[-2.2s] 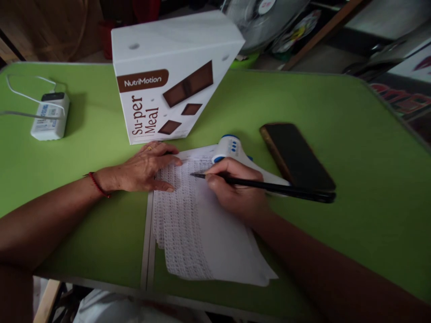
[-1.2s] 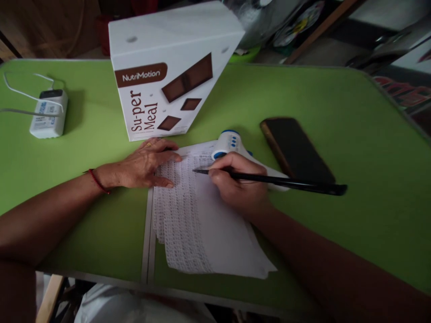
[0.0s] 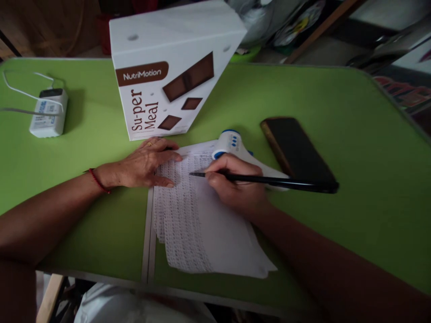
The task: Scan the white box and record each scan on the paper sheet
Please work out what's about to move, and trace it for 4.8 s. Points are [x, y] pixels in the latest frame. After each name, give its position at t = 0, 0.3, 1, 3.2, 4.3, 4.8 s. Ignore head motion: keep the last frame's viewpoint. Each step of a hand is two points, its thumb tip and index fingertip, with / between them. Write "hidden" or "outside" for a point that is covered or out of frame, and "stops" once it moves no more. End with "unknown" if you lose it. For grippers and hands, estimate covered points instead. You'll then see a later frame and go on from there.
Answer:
white NutriMotion box: [171, 72] [171, 72] [171, 72] [190, 87] [209, 115] [211, 114]
black pen: [260, 179] [259, 180] [263, 178] [205, 193] stops
white and blue handheld scanner: [240, 151] [240, 151] [240, 151] [240, 170] [252, 167] [249, 165]
left hand: [172, 189]/[182, 165] [173, 189]/[182, 164] [174, 189]/[182, 164] [162, 136]/[155, 110] [177, 163]/[166, 130] [181, 163]/[168, 133]
right hand: [207, 174]/[210, 178] [206, 173]/[209, 177] [209, 171]/[211, 176] [203, 188]/[211, 186] [213, 184]/[203, 189] [203, 184]/[201, 191]

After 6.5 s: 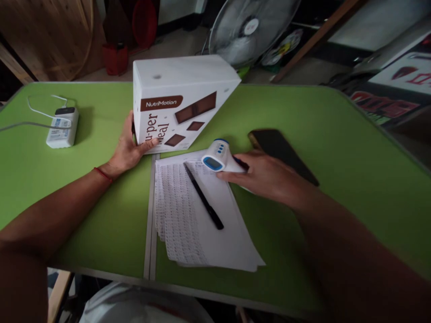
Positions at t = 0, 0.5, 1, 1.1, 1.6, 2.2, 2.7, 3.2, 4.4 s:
black pen: [203, 196] [200, 187] [234, 192] [230, 189] [235, 187] [233, 188] [234, 189] [235, 188] [240, 187]
left hand: [159, 143]/[146, 114] [165, 154]/[153, 134] [171, 178]/[179, 166] [172, 179]/[180, 164] [172, 180]/[176, 171] stops
right hand: [216, 173]/[232, 171] [189, 187]/[183, 182] [194, 174]/[189, 179] [194, 174]/[185, 177] [194, 179]/[193, 181] [192, 179]/[192, 183] [193, 182]/[192, 184] [194, 181]/[194, 184] [197, 178]/[197, 181]

